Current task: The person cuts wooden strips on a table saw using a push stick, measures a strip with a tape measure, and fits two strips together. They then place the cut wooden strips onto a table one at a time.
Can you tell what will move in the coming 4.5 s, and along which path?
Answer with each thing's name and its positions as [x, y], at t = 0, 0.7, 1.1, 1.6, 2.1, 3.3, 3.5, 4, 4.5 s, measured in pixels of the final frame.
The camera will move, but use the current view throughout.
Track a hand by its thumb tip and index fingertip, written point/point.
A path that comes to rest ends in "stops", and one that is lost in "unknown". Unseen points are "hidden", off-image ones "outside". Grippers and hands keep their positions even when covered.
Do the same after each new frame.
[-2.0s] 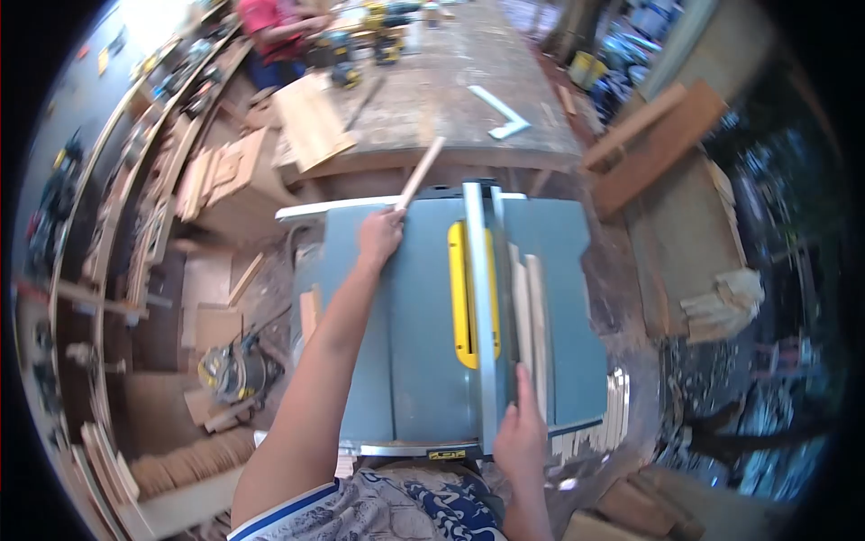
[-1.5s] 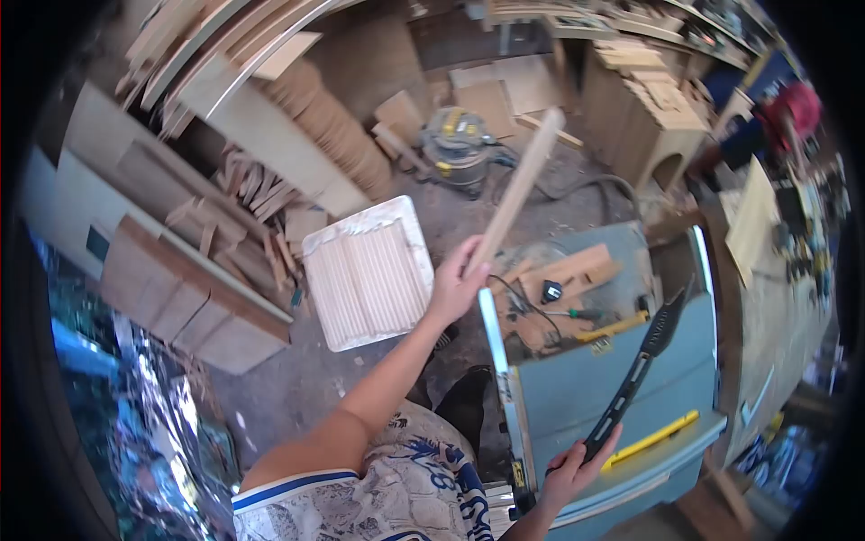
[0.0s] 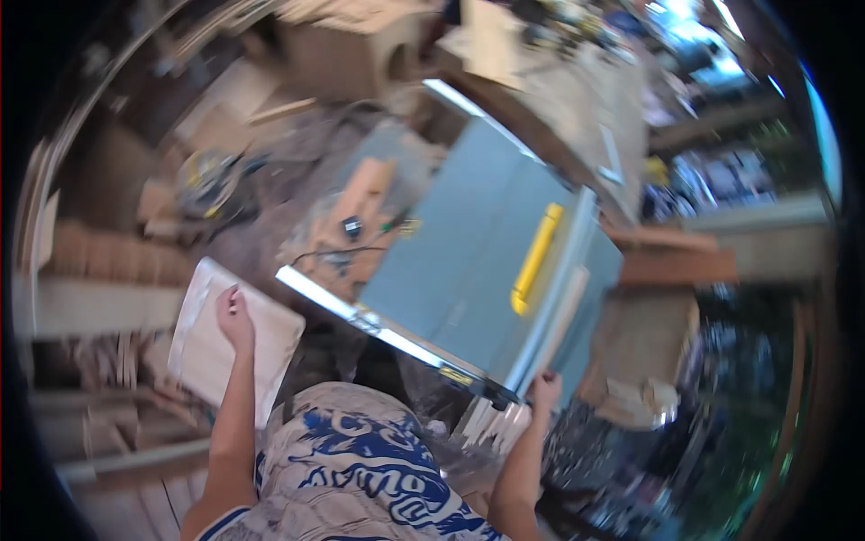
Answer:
black plastic push stick: hidden [566, 399] [530, 439] [553, 492] [522, 470] [507, 434] [479, 447] [484, 422] [512, 389]
thin pale wooden strip: [564, 321] [528, 364] [492, 395] [546, 423] [487, 405] [522, 337] [540, 342] [551, 324] [566, 288]
left hand: [242, 292]/[238, 284] [519, 363]/[524, 347] [505, 391]/[504, 380] [506, 422]/[526, 409] [476, 414]/[495, 415] [507, 370]/[528, 330] [512, 362]/[532, 322] unknown
right hand: [540, 371]/[544, 372] [495, 436]/[499, 438] [455, 460]/[461, 463] [500, 483]/[506, 485] [454, 463]/[462, 472] [465, 502]/[487, 489] [445, 513]/[463, 497] [440, 496]/[464, 473] [467, 466]/[495, 438]

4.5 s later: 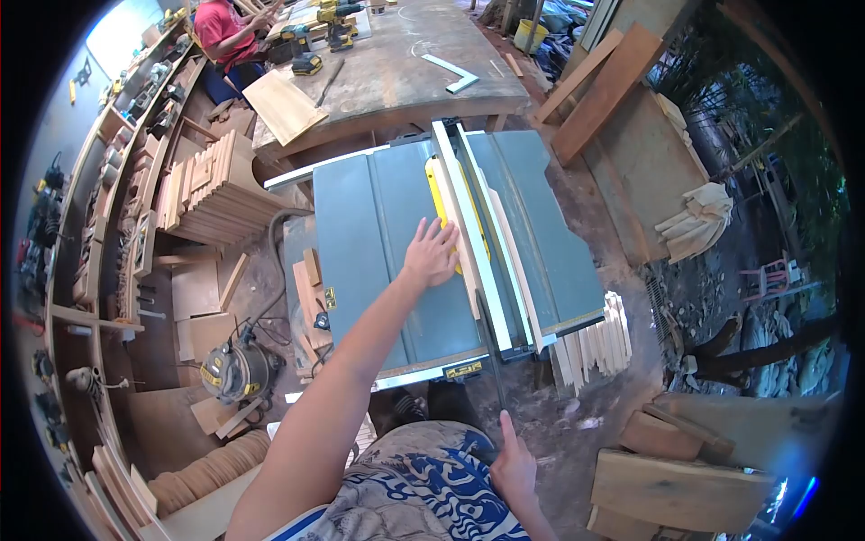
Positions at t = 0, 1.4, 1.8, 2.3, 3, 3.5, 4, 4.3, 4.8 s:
black plastic push stick: [492, 354] [456, 178] [438, 174] [273, 365] [296, 377] [302, 373] [293, 373] [410, 211] [549, 233]
thin pale wooden strip: [457, 233] [429, 110] [356, 158] [270, 432] [310, 430] [309, 429] [310, 427] hidden hidden
left hand: [456, 250]/[455, 224] [424, 133]/[424, 121] [340, 194]/[340, 181] [293, 437]/[289, 444] [326, 419]/[318, 434] [325, 419]/[320, 423] [344, 418]/[338, 417] [315, 428]/[312, 426] [293, 374]/[294, 369]
right hand: [503, 448]/[506, 410] [479, 244]/[473, 205] [460, 248]/[460, 208] [330, 403]/[310, 378] [341, 426]/[328, 401] [342, 422]/[338, 395] [331, 423]/[330, 391] [429, 306]/[428, 286] [537, 299]/[545, 297]

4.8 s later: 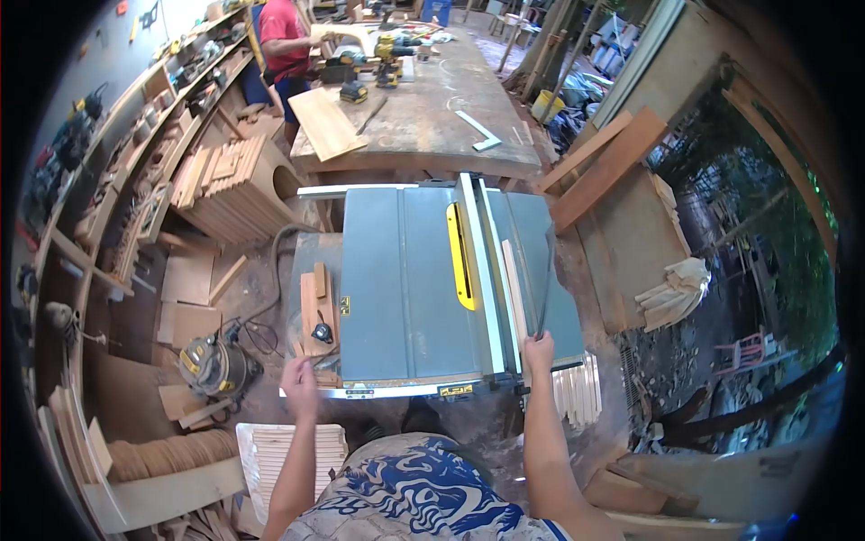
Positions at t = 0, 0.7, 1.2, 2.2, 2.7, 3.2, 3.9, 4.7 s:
black plastic push stick: [546, 281] [548, 351] [531, 387] [516, 416] [496, 434] [493, 402] [488, 330] [480, 235]
thin pale wooden strip: [516, 300] [486, 375] [474, 381] [473, 330] [473, 315] [471, 298] [463, 249] [452, 180]
left hand: [306, 362]/[307, 358] [488, 374]/[489, 365] [482, 388]/[473, 361] [484, 351]/[476, 307] unknown
right hand: [528, 336]/[536, 335] [504, 424]/[514, 419] [485, 445]/[495, 442] [508, 479]/[516, 459] [503, 512]/[509, 485] [496, 483]/[503, 451] [492, 413]/[499, 374] [485, 300]/[488, 266]

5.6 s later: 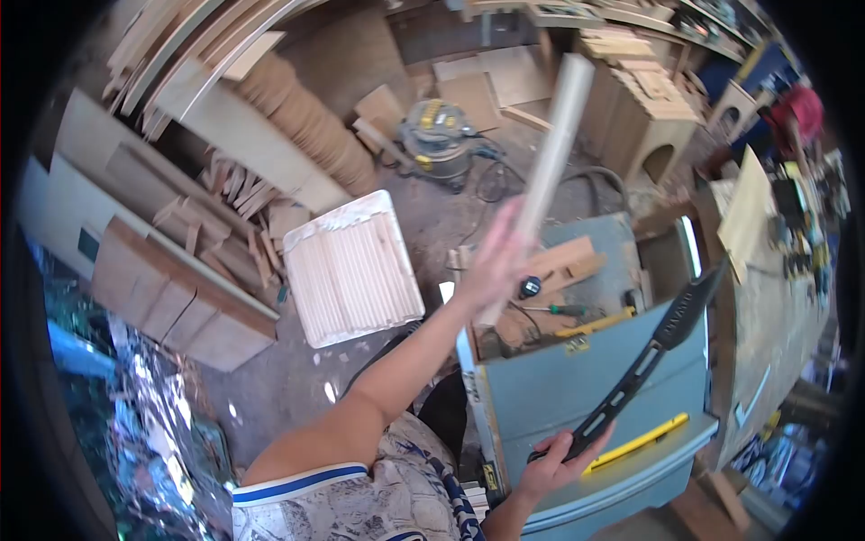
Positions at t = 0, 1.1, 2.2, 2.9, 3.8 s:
black plastic push stick: [646, 362] [403, 219] [414, 223] [409, 224] [607, 535]
thin pale wooden strip: [541, 189] [400, 255] [396, 253] [397, 254] hidden
left hand: [525, 235]/[523, 200] [368, 277]/[365, 272] [298, 301]/[294, 295] [300, 303]/[294, 297] [489, 298]/[504, 290]
right hand: [569, 433]/[613, 419] [403, 260]/[407, 257] [400, 258]/[404, 259] [402, 257]/[407, 257] [562, 538]/outside

